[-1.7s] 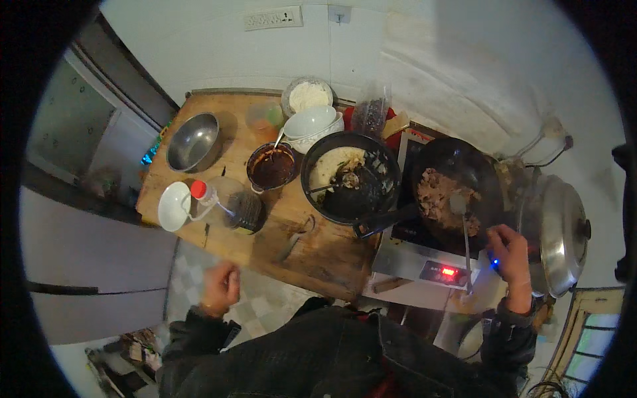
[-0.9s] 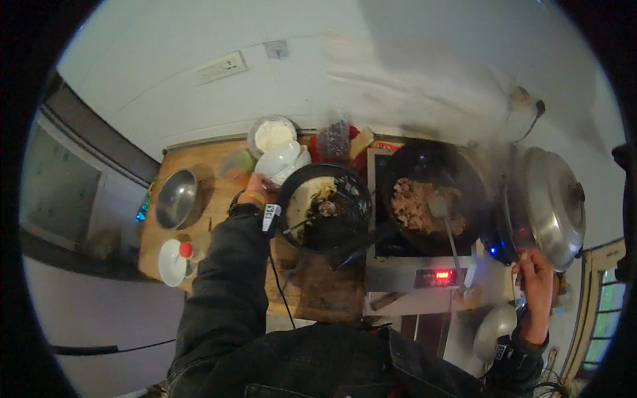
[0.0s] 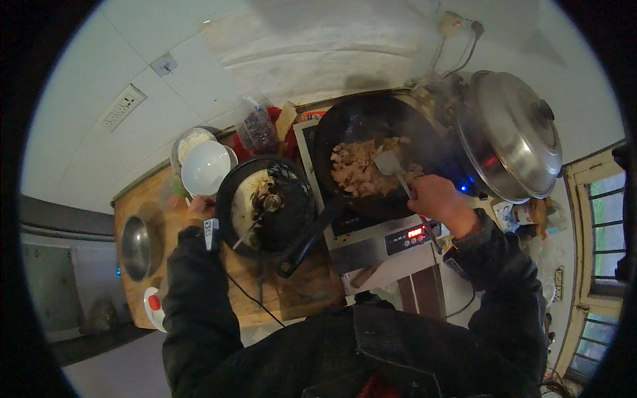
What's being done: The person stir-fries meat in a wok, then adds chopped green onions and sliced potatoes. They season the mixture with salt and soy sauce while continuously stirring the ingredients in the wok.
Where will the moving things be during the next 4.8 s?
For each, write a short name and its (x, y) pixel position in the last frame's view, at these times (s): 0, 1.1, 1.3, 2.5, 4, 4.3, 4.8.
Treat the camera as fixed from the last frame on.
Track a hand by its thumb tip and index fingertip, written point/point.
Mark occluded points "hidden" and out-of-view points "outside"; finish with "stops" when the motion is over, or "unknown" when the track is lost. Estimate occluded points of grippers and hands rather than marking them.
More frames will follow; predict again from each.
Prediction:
metal spatula: (397, 173) (415, 169) (420, 173) (418, 191) stops
round divided seasoning container: (173, 193) (173, 193) (173, 193) (174, 203) (283, 337) (280, 329) (279, 319)
small seasoning spoon: hidden hidden hidden hidden (288, 294) (287, 292) (293, 271)
stir-fried meat pieces: (364, 167) (369, 167) (377, 162) stops
left hand: (213, 202)/(215, 202) (98, 325)/(108, 310) (114, 271)/(122, 267) (158, 209)/(166, 216) (249, 352)/(255, 345) (250, 346)/(258, 337) (249, 335)/(255, 329)
right hand: (412, 199)/(417, 194) (445, 179)/(449, 178) (438, 188)/(441, 188) (417, 267)/(419, 267) (310, 307)/(315, 293) (325, 296)/(328, 288) (326, 275)/(335, 278)

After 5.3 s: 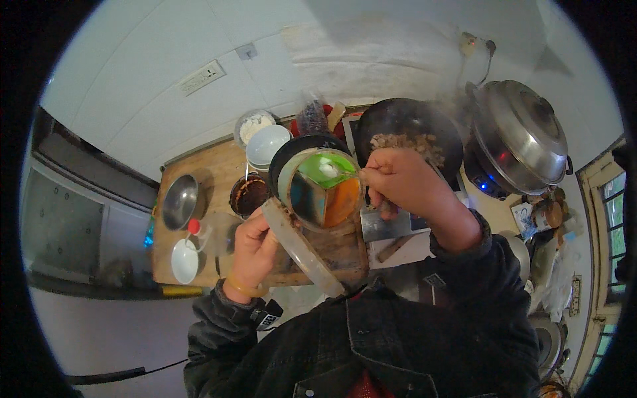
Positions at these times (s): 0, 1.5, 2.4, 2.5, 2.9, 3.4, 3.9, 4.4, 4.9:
metal spatula: (437, 172) (437, 172) (458, 168) (447, 167) (415, 144) (426, 150) (445, 151) (422, 144) (406, 137)
round divided seasoning container: (322, 189) (116, 223) (209, 191) (211, 191) (215, 188) stops
small seasoning spoon: (336, 171) (147, 177) hidden hidden hidden hidden hidden hidden hidden
stir-fried meat pieces: (408, 144) (408, 144) (408, 144) (408, 144) (396, 149) (402, 150) (400, 150) (392, 155) (388, 152)
left hand: (283, 227)/(293, 225) (134, 265)/(140, 245) (198, 211)/(203, 212) (202, 210)/(209, 211) (188, 236)/(196, 234) (258, 301)/(267, 314) (316, 201)/(309, 184) (369, 231)/(368, 221) (319, 203)/(314, 198)
right hand: (364, 174)/(372, 188) (431, 137)/(437, 142) (472, 173)/(479, 173) (459, 172)/(466, 171) (430, 153)/(435, 154) (438, 154)/(443, 159) (465, 157)/(472, 158) (443, 139)/(448, 135) (432, 133)/(436, 128)

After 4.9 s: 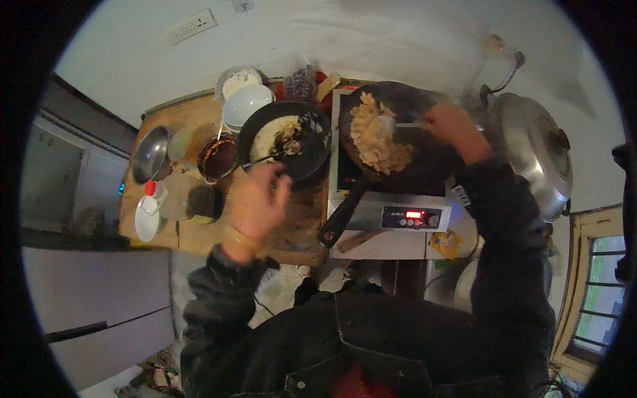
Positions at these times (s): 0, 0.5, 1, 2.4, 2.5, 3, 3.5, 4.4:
metal spatula: (400, 124) (395, 119) (422, 157) (389, 127) (390, 131) (411, 132) (431, 134) hidden
long metal spoon: (271, 156) (271, 156) (271, 156) (271, 156) (271, 156) (271, 156) (271, 156) (295, 160)
left hand: (282, 180)/(279, 174) (262, 162)/(251, 163) (291, 185)/(283, 203) (260, 165)/(263, 162) (259, 166)/(261, 163) (256, 165)/(261, 163) (254, 160)/(254, 153) (258, 143)/(256, 135)
right hand: (431, 128)/(436, 122) (413, 124)/(421, 120) (444, 158)/(451, 158) (416, 127)/(421, 123) (411, 131)/(418, 127) (467, 123)/(468, 119) (454, 132)/(462, 136) (412, 127)/(411, 123)

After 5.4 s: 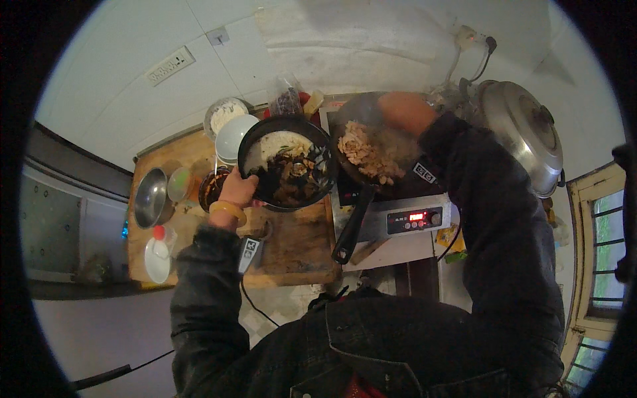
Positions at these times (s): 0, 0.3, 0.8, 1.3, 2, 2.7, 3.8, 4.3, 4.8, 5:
metal spatula: hidden hidden (320, 132) hidden hidden (330, 134) hidden hidden (355, 121) hidden
stir-fried meat pieces: (368, 153) (366, 154) (374, 153) (371, 157) (365, 161) (295, 171) (289, 171) (285, 174) (283, 178) (282, 178)
left hand: (256, 177)/(252, 166) (257, 173)/(254, 161) (256, 172)/(253, 159) (255, 171)/(253, 163) (254, 170)/(251, 159) (256, 170)/(251, 156) (251, 171)/(248, 155) (248, 171)/(243, 153) (243, 174)/(241, 162) (242, 175)/(238, 163)
right hand: (391, 115)/(390, 111) (373, 123)/(373, 119) (368, 117)/(362, 114) (383, 118)/(384, 116) (404, 135)/(403, 133) (370, 111)/(370, 108) (367, 103)/(367, 100) (352, 118)/(352, 115) (398, 109)/(394, 106) (426, 110)/(427, 108)

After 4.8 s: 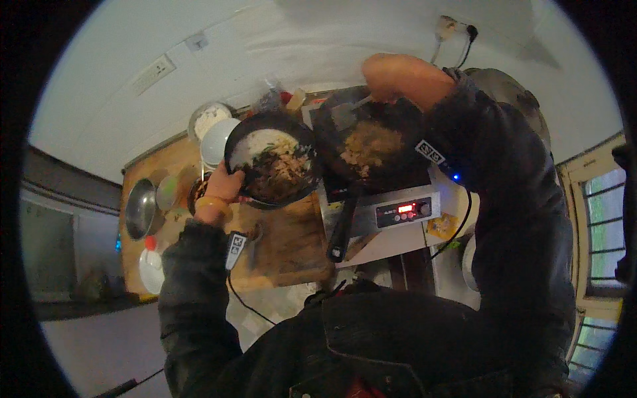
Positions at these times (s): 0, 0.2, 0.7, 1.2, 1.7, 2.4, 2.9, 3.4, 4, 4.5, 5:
metal spatula: (350, 110) hidden hidden hidden (305, 149) (290, 150) (278, 151) (380, 156) hidden hidden hidden
deep black bowl: (274, 159) (272, 161) (268, 163) (264, 163) (261, 165) (255, 169) (251, 176) (242, 216) (217, 263) (194, 228) (197, 184)
stir-fried meat pieces: (281, 172) (279, 173) (275, 174) (271, 175) (269, 178) (262, 181) (260, 187) (256, 226) (236, 258) (205, 225) (206, 185)
left hand: (241, 171)/(237, 159) (239, 172)/(234, 160) (236, 174)/(233, 164) (233, 176)/(229, 162) (229, 178)/(225, 164) (224, 183)/(221, 165) (221, 190)/(219, 177) (216, 240)/(214, 225) (210, 304)/(206, 292) (191, 252)/(187, 249) (207, 199)/(210, 200)
right hand: (392, 97)/(388, 95) (418, 98)/(418, 96) (387, 131)/(387, 130) (331, 130)/(332, 128) (323, 125)/(322, 120) (323, 128)/(325, 127) (307, 133)/(306, 121) (399, 166)/(403, 165) (349, 93)/(351, 92) (311, 189)/(311, 186) (272, 206)/(270, 205)

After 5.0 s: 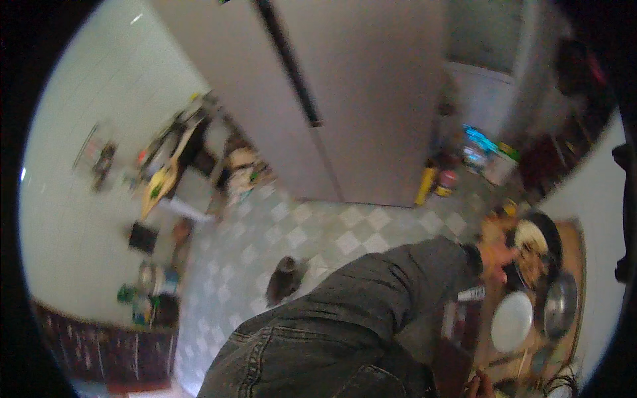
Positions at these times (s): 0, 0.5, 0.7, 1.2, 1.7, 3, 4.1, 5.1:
cleaver with black handle: hidden (167, 174) (167, 174) (167, 174) (132, 185) (121, 211) (100, 194) hidden
bunch of chopped green vegetables: (156, 190) (156, 190) (156, 190) (156, 190) (156, 190) (159, 224) (151, 167) hidden
left hand: (516, 266)/(508, 265) (180, 182)/(191, 186) (123, 224)/(130, 224) (94, 244)/(95, 243) (108, 219)/(107, 219) (119, 202)/(116, 199) (98, 180)/(95, 174) unknown
right hand: (476, 368)/(478, 363) (272, 208)/(275, 209) (171, 200)/(176, 200) (117, 187)/(122, 186) (133, 188)/(136, 184) (119, 215)/(121, 216) (99, 200)/(101, 198) unknown

